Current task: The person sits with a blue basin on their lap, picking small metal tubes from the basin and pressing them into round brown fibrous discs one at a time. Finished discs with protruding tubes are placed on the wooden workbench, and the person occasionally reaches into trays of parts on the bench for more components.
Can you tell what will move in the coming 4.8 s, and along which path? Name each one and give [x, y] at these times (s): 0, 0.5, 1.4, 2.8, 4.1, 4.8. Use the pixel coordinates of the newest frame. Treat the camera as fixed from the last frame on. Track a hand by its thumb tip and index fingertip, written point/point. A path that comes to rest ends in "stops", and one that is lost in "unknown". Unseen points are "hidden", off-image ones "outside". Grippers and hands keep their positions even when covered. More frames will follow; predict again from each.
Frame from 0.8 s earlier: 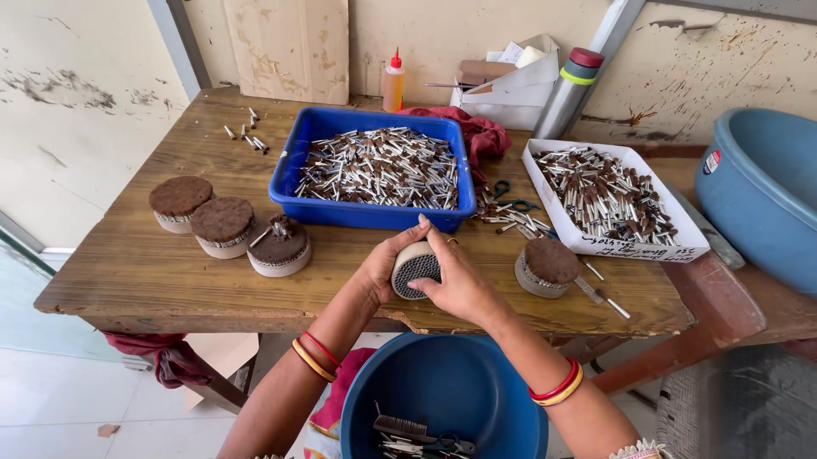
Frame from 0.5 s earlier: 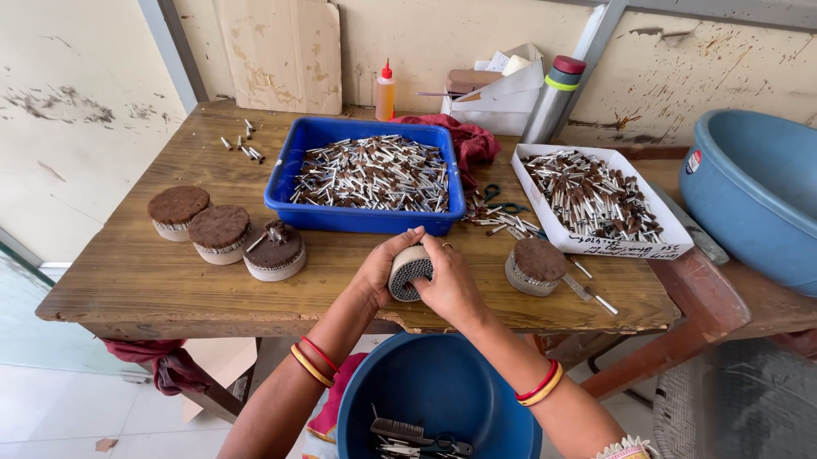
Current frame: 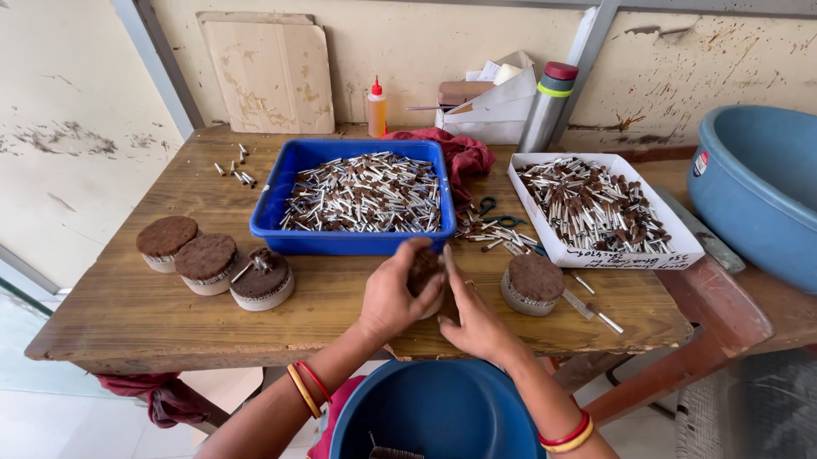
bunch of metal tubes with brown bristles: [424, 261] [423, 268] [433, 267] outside outside outside
left hand: [438, 272]/[423, 242] [410, 206]/[417, 181] [451, 284]/[439, 268] outside/[402, 408] outside/[425, 428] outside/[419, 418]
right hand: [442, 315]/[448, 243] [451, 312]/[457, 248] [453, 313]/[475, 245] outside outside [446, 440]/[443, 442]

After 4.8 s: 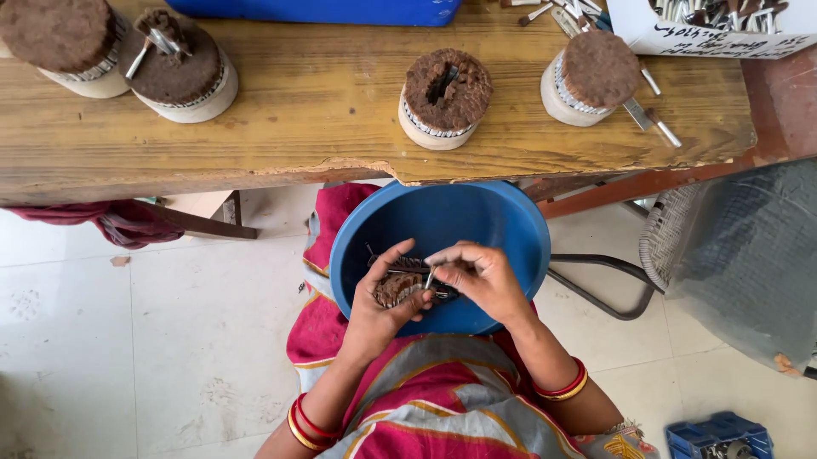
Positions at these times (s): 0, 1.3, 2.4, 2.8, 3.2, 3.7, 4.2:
bunch of metal tubes with brown bristles: [398, 289] [411, 262] [403, 267] stops
left hand: [429, 298]/[413, 243] [436, 267]/[417, 222] [432, 270]/[420, 227] [434, 268]/[418, 221] [431, 266]/[421, 228] [433, 268]/[419, 224] [434, 270]/[420, 221]
right hand: [442, 265]/[438, 266] [453, 243]/[435, 251] [449, 232]/[445, 236] [449, 240]/[451, 247] [442, 241]/[439, 245] [445, 240]/[440, 243] [435, 248]/[431, 253]

